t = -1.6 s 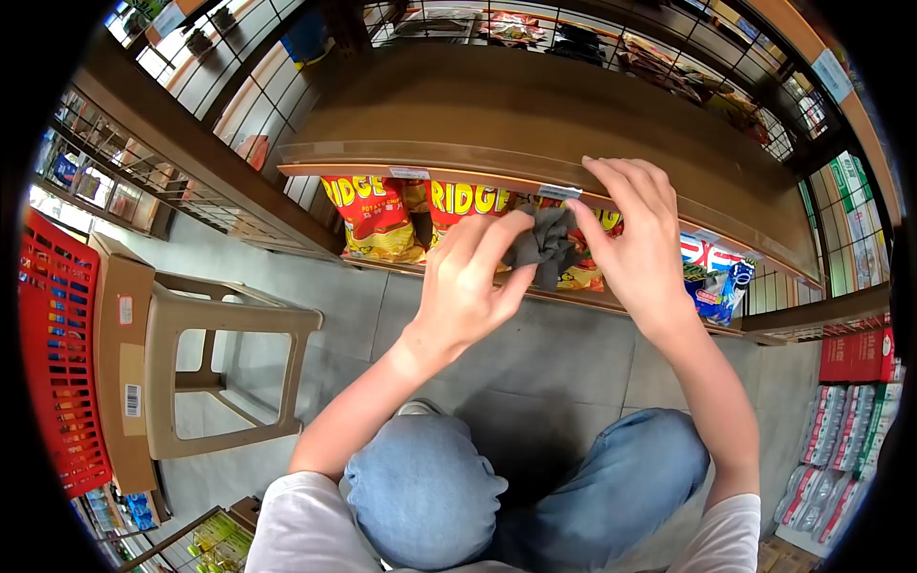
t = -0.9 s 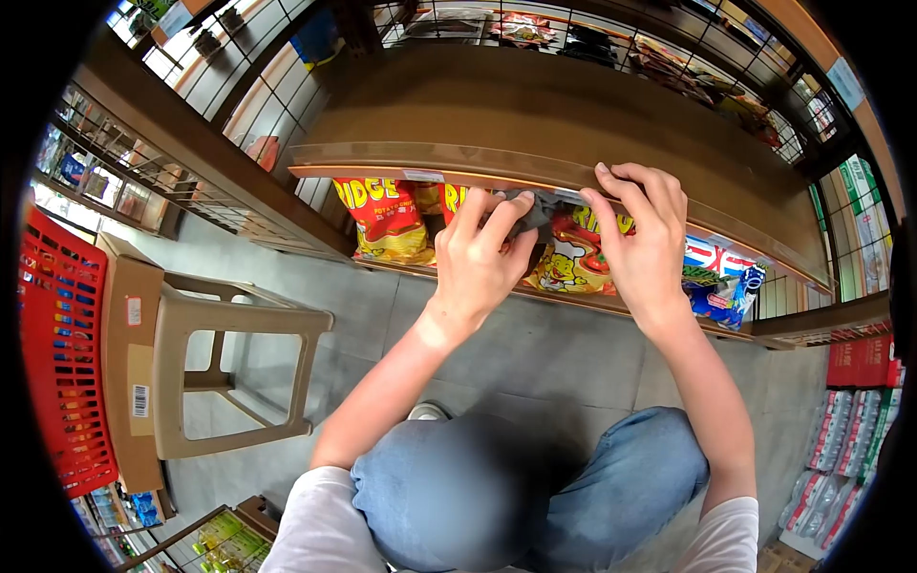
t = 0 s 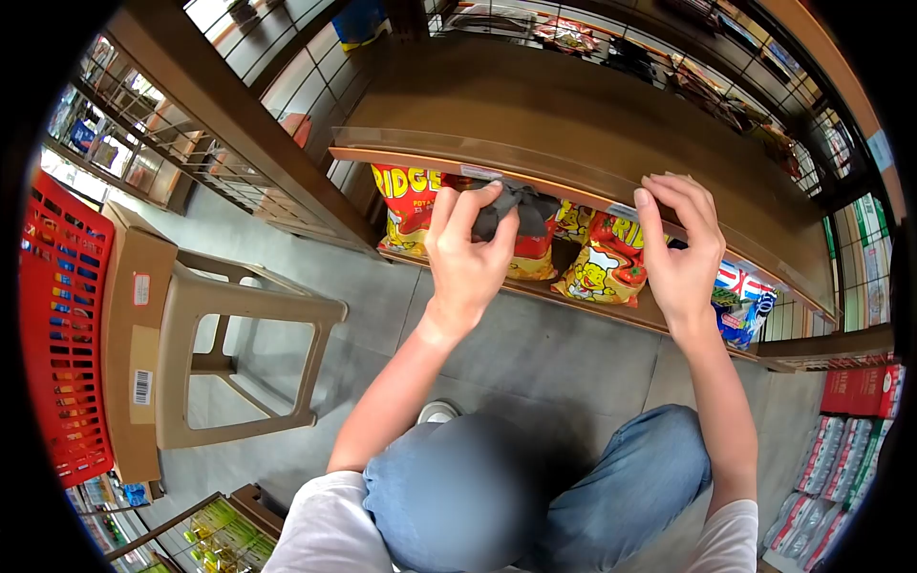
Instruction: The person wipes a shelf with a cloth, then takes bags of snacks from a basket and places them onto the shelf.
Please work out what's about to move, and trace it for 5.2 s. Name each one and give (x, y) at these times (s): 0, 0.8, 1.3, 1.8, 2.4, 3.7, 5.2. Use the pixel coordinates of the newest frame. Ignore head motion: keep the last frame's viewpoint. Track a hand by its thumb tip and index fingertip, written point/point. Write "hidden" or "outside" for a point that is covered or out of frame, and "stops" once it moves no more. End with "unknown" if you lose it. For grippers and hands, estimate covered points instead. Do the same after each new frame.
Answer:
dark gray cloth: (517, 212) (478, 203) (380, 180) (326, 159) (349, 171) (620, 119) hidden
left hand: (509, 208)/(494, 189) (469, 201)/(454, 182) (371, 173)/(356, 167) (325, 165)/(317, 142) (337, 172)/(334, 147) (592, 40)/(592, 99) unknown
right hand: (637, 198)/(647, 184) (482, 162)/(496, 144) (483, 164)/(496, 144) (483, 164)/(497, 145) (485, 162)/(497, 144) (668, 105)/(658, 84) unknown

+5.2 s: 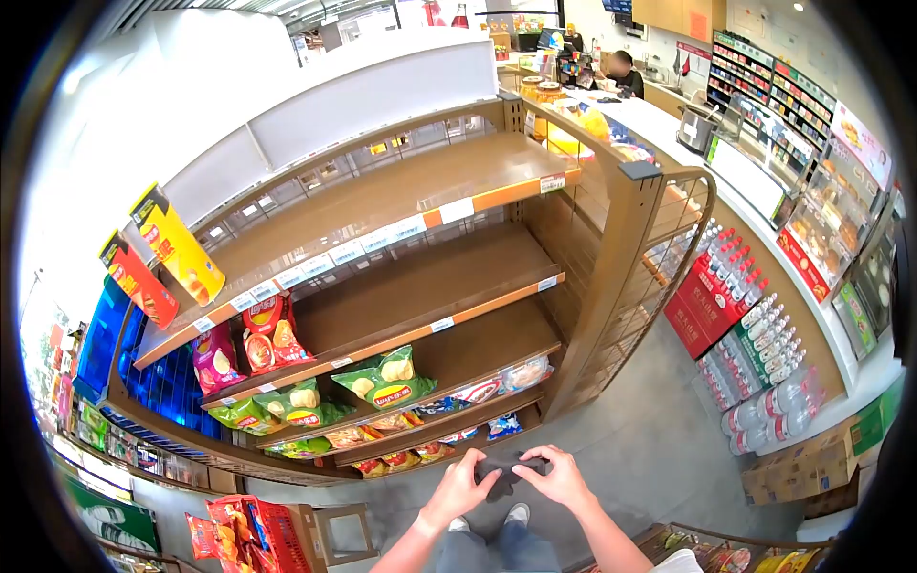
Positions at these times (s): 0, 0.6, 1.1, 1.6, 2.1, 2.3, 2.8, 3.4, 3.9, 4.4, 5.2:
dark gray cloth: (503, 474) (516, 422) (608, 324) (644, 167) (638, 177) stops
left hand: (497, 474)/(484, 461) (510, 439)/(496, 417) (554, 318)/(556, 305) (603, 123)/(594, 122) (640, 180)/(630, 157) (620, 173)/(608, 157) (382, 452)/(412, 474) outside outside outside (221, 567)/(232, 571)
right hand: (516, 471)/(523, 459) (550, 415)/(554, 408) (664, 307)/(671, 300) (683, 141)/(685, 136) (667, 189)/(669, 167) (682, 190)/(690, 171) (553, 349)/(547, 337) (282, 536)/(289, 540) (237, 523)/(251, 526) (210, 521)/(217, 521) (208, 516)/(212, 510)

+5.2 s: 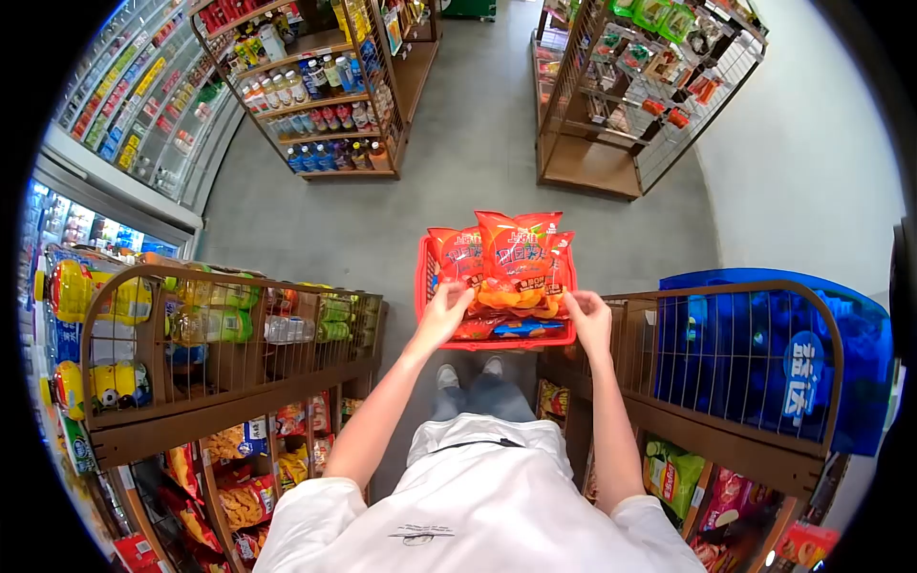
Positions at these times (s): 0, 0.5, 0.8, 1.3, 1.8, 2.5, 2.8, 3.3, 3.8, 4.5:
red potato chip bag: (517, 259) (515, 258) (518, 261) (522, 248) (543, 261) (569, 505) outside outside outside outside
left hand: (471, 293)/(462, 288) (504, 270)/(476, 259) (504, 274)/(478, 263) (500, 264)/(473, 246) (511, 273)/(503, 250) (544, 487)/(561, 470) outside/(556, 561) outside outside outside
right hand: (565, 296)/(570, 296) (527, 280)/(542, 255) (529, 282)/(537, 257) (532, 284)/(551, 244) (545, 305)/(581, 270) (542, 527)/(581, 510) outside outside outside outside

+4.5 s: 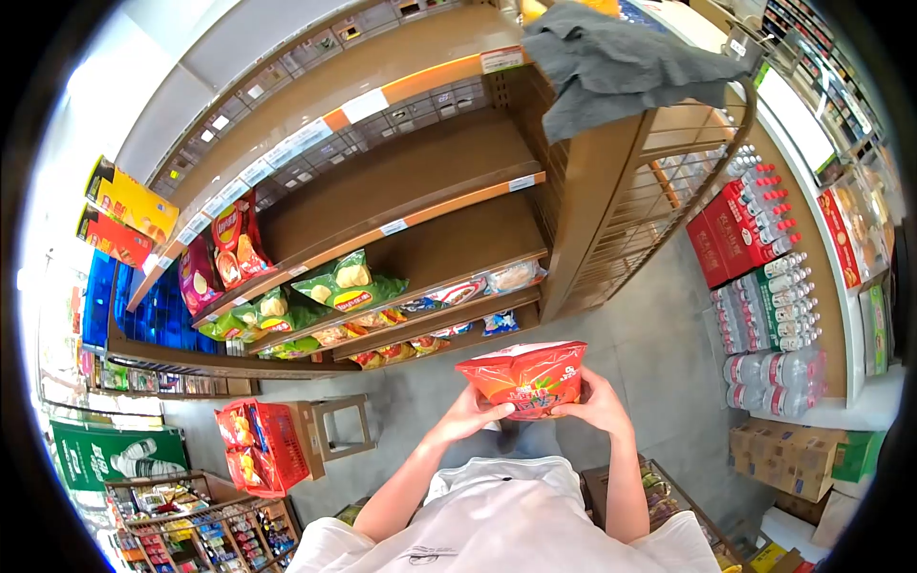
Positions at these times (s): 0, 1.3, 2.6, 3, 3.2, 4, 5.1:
red potato chip bag: (526, 380) (511, 327) (498, 277) (497, 266) (497, 267) (498, 287) hidden
left hand: (511, 408)/(504, 372) (503, 349)/(486, 317) (494, 286)/(480, 271) (490, 264)/(483, 254) (491, 267)/(483, 255) (488, 320)/(489, 318) (468, 341)/(472, 343)
right hand: (554, 410)/(561, 366) (518, 332)/(520, 309) (510, 275)/(518, 258) (506, 263)/(513, 254) (509, 262)/(512, 256) (518, 320)/(518, 321) (519, 335)/(518, 336)

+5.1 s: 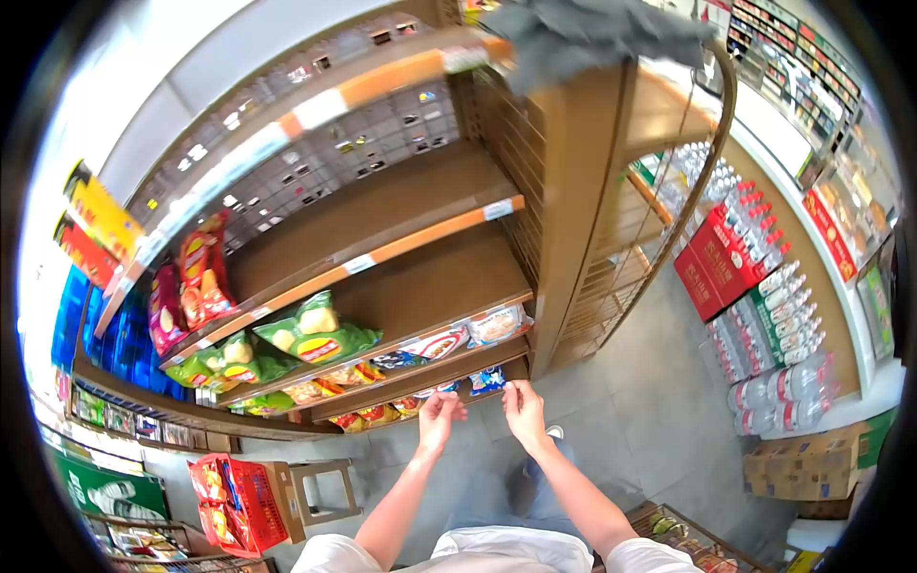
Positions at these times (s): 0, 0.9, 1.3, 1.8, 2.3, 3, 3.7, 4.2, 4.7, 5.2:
red potato chip bag: (219, 526) (219, 526) (219, 526) (219, 526) (219, 526) (219, 526) (219, 526) (219, 526) (217, 525) (192, 529)
left hand: (451, 396)/(455, 399) (354, 398)/(377, 433) (308, 441)/(333, 472) (257, 516)/(256, 512) (246, 554)/(244, 550) (228, 546)/(225, 539) (218, 553)/(222, 547) (217, 539)/(238, 546) (212, 530)/(228, 538) (195, 537)/(206, 543)
right hand: (507, 386)/(506, 388) (508, 363)/(506, 362) (437, 371)/(434, 373) (258, 462)/(258, 462) (213, 490)/(227, 497) (184, 484)/(186, 487) (203, 519)/(205, 513) (219, 523)/(221, 501) (220, 523)/(224, 510) (189, 525)/(197, 511)

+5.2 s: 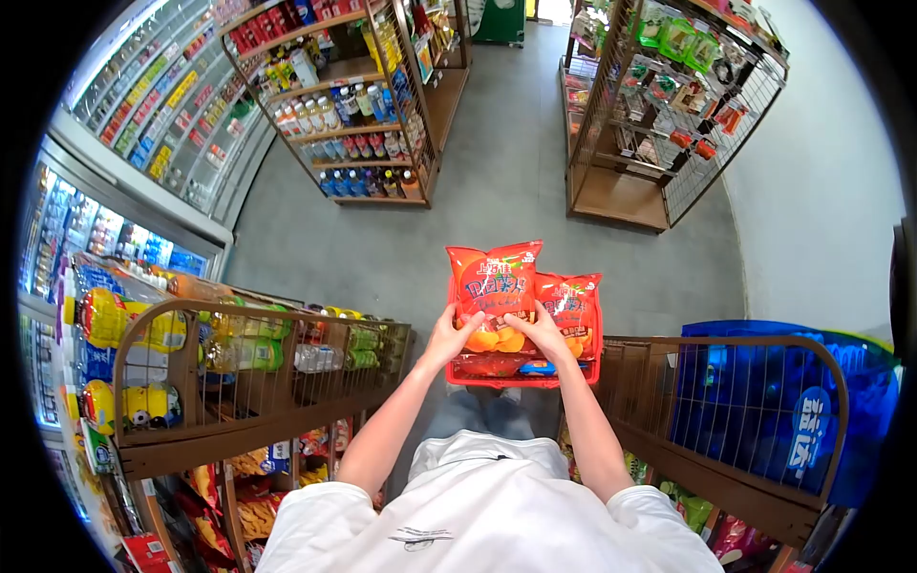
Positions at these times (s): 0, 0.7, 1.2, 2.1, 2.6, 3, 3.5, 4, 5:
red potato chip bag: (494, 295) (545, 313) (593, 455) outside outside outside outside outside outside
left hand: (481, 316)/(468, 304) (502, 329)/(511, 294) (548, 453)/(569, 425) outside outside outside outside outside outside
right hand: (505, 316)/(525, 299) (530, 361)/(579, 330) (558, 501)/(616, 479) outside outside outside outside outside outside

